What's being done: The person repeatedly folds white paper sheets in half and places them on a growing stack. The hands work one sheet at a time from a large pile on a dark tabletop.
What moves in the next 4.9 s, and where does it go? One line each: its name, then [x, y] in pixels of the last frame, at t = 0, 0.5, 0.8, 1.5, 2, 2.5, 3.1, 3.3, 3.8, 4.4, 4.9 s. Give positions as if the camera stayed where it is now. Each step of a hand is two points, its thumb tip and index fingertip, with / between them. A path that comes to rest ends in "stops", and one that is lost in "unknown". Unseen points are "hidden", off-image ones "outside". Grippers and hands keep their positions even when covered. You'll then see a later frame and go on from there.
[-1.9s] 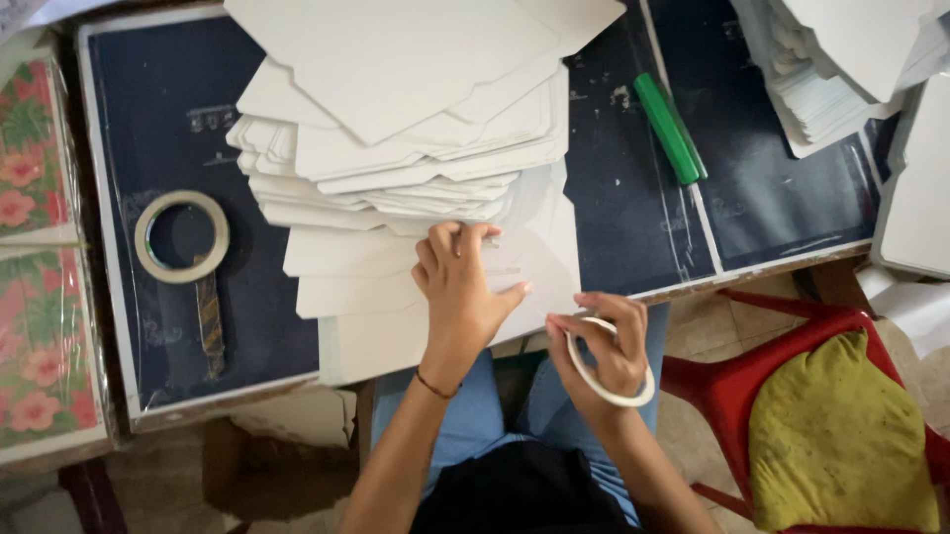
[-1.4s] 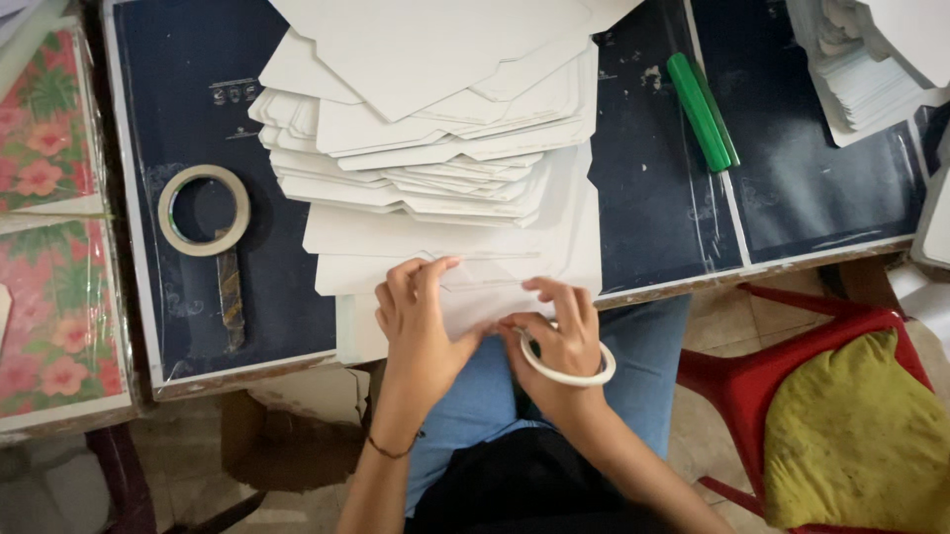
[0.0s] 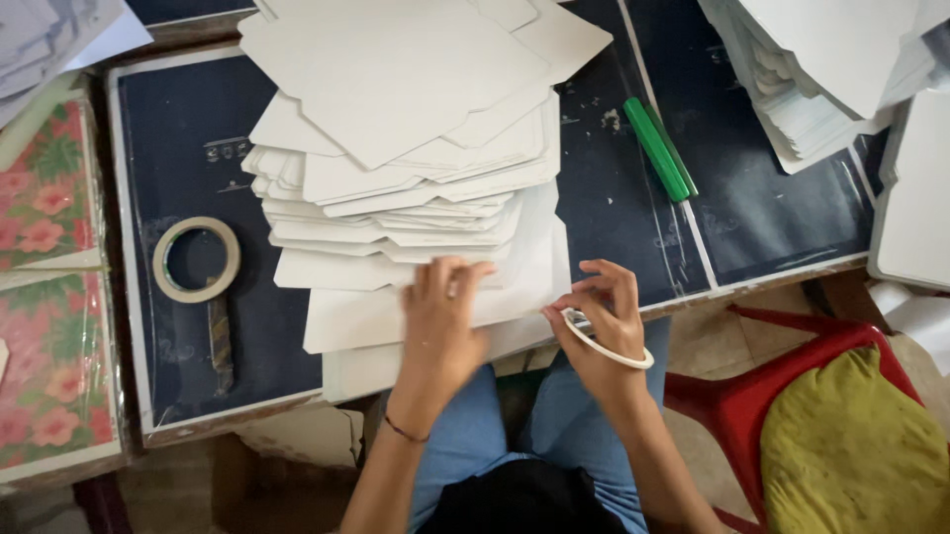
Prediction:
thin white tape roll: [607, 338] [605, 356] [621, 378] [557, 373] [538, 382] [640, 349] [636, 346] [639, 344] [626, 342] [611, 337] [609, 345]
left hand: [475, 328]/[489, 275] [532, 320]/[504, 267] [527, 318]/[507, 272] [461, 349]/[429, 286] [465, 359]/[437, 287] [472, 363]/[443, 291] [517, 355]/[477, 280] [523, 349]/[476, 275] [550, 339]/[509, 270] [512, 347]/[488, 253] [531, 318]/[465, 223]
right hand: [549, 306]/[559, 308] [550, 318]/[555, 323] [564, 332]/[567, 330] [492, 358]/[498, 353] [475, 359]/[483, 353] [572, 329]/[584, 326] [572, 324]/[583, 324] [572, 318]/[584, 308] [575, 324]/[584, 322] [555, 305]/[564, 302] [555, 308]/[556, 306]

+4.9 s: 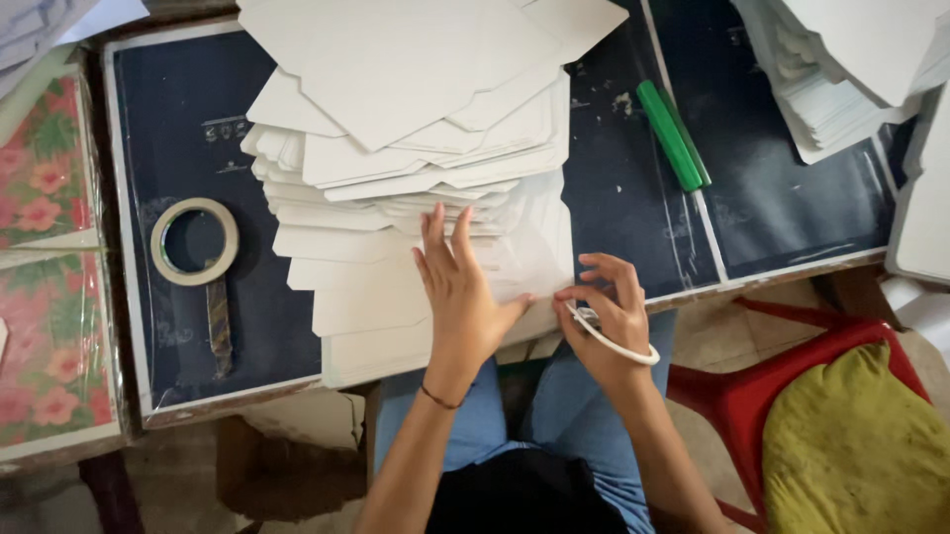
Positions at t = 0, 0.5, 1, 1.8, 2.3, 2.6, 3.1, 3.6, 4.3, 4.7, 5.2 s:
thin white tape roll: [613, 335] [594, 368] [530, 367] [641, 339] [602, 325] [603, 335] [572, 366] [540, 362] [639, 340] [601, 328] [603, 332]
left hand: [533, 307]/[467, 207] [512, 299]/[456, 210] [459, 342]/[384, 251] [506, 330]/[525, 270] [511, 312]/[498, 238] [522, 308]/[489, 244] [489, 315]/[460, 242] [461, 349]/[413, 268] [559, 329]/[536, 287] [444, 262]/[449, 265] [522, 307]/[494, 259]
right hand: [558, 297]/[560, 295] [534, 324]/[539, 321] [469, 338]/[473, 335] [572, 301]/[584, 301] [549, 299]/[552, 295] [550, 299]/[553, 297] [510, 336]/[513, 327] [478, 335]/[478, 335] [571, 300]/[584, 304] [537, 291]/[549, 293] [544, 297]/[552, 289]

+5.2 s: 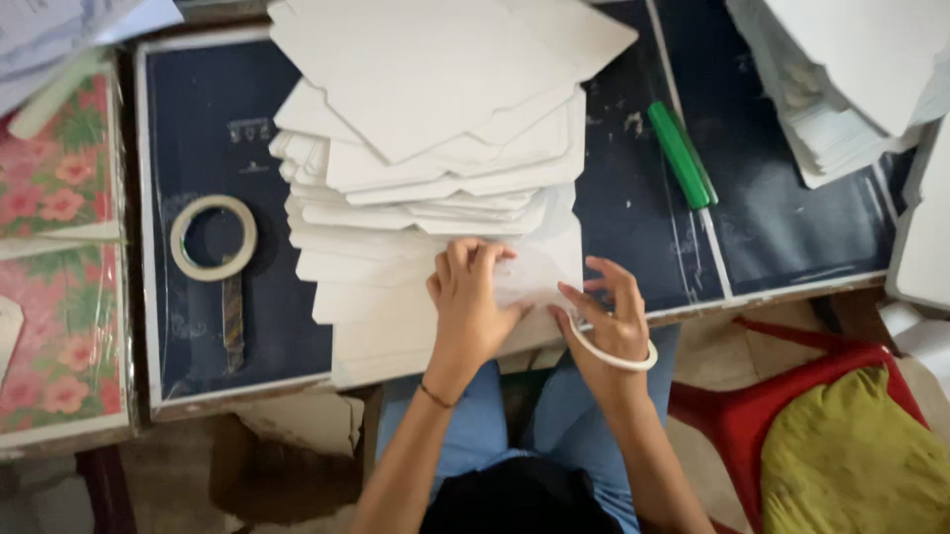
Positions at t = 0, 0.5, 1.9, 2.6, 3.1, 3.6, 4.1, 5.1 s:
thin white tape roll: [612, 340] [620, 371] [620, 348] [602, 331] [595, 357] [517, 351] [565, 349] [612, 376]
left hand: [532, 313]/[507, 265] [527, 313]/[508, 267] [532, 332]/[504, 262] [511, 306]/[508, 246] [529, 307]/[498, 247] [433, 325]/[401, 267] [440, 321]/[405, 262] [533, 311]/[511, 241]
right hand: [555, 304]/[563, 295] [566, 325]/[570, 323] [570, 315]/[580, 316] [549, 302]/[552, 295] [545, 307]/[545, 312] [453, 326]/[453, 320] [504, 317]/[511, 315] [561, 328]/[567, 332]

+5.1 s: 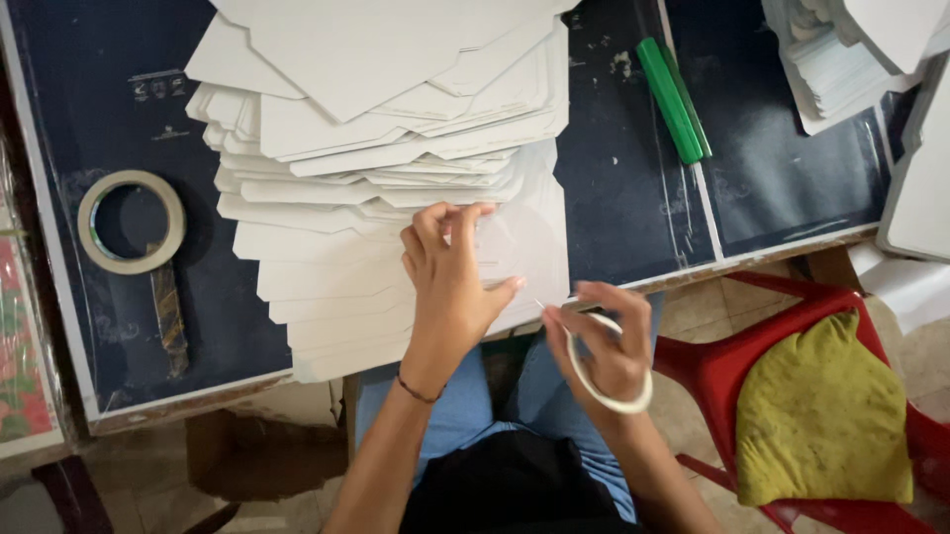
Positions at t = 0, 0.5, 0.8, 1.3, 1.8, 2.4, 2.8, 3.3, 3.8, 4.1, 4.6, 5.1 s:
thin white tape roll: [607, 363] [511, 356] [551, 362] [604, 329] [597, 316] [586, 347] [520, 358] [592, 340] [612, 334] [620, 330] [601, 311] [600, 361]
fanned pile of white paper sheets: [395, 163] [395, 163] [395, 163] [395, 163] [390, 148] [393, 157] [393, 157] [393, 157] [393, 157] [378, 121] [390, 156] [390, 156]
left hand: [517, 291]/[490, 213] [419, 329]/[372, 257] [434, 329]/[377, 250] [505, 318]/[475, 247] [429, 265]/[455, 235] [504, 283]/[465, 228] [421, 322]/[380, 248] [431, 334]/[381, 257] [542, 333]/[513, 260] [440, 233]/[459, 237] [505, 285]/[474, 221] [506, 281]/[483, 226]
right hand: [549, 311]/[556, 316] [445, 322]/[447, 321] [480, 314]/[486, 305] [551, 291]/[557, 295] [525, 273]/[533, 269] [526, 294]/[530, 298] [450, 329]/[452, 326] [523, 307]/[532, 303] [553, 291]/[564, 292] [552, 269]/[560, 274] [539, 276]/[546, 260] [539, 309]/[544, 304]

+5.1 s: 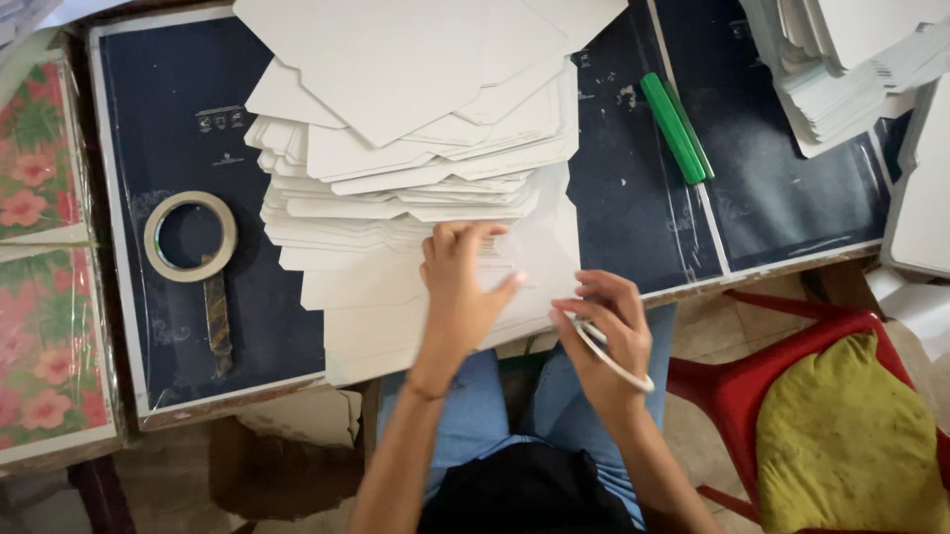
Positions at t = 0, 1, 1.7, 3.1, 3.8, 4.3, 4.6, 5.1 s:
thin white tape roll: [610, 355] [635, 327] [640, 320] [530, 360] [625, 332] [625, 314] [611, 318] [601, 351]
left hand: [522, 286]/[501, 235] [463, 330]/[426, 271] [465, 244]/[472, 241] [460, 335]/[410, 266] [539, 320]/[507, 263] [457, 254]/[472, 241] [522, 299]/[500, 243] [535, 295]/[498, 244]
right hand: [553, 308]/[558, 303] [564, 295]/[581, 295] [567, 265]/[589, 273] [475, 332]/[475, 328] [567, 299]/[581, 301] [556, 274]/[569, 277] [557, 285]/[563, 285] [552, 301]/[553, 301]

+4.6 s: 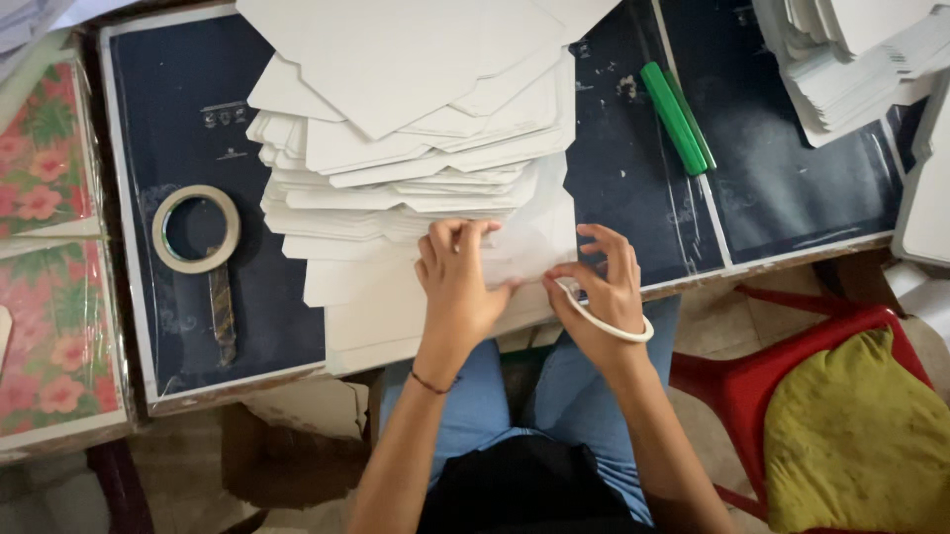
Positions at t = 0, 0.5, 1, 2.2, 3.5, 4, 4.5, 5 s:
thin white tape roll: [604, 310] [592, 343] [546, 347] [614, 322] [582, 338] [524, 343] [622, 316] [636, 311]
left hand: [516, 292]/[493, 235] [529, 287]/[491, 236] [455, 310]/[424, 242] [544, 309]/[522, 267] [491, 273]/[477, 221] [460, 329]/[401, 255] [475, 323]/[438, 257] [457, 242]/[468, 238]
right hand: [550, 277]/[556, 277] [545, 293]/[545, 293] [485, 322]/[484, 313] [561, 287]/[568, 290] [522, 311]/[527, 305] [467, 324]/[465, 320] [561, 295]/[574, 293] [571, 257]/[580, 264]

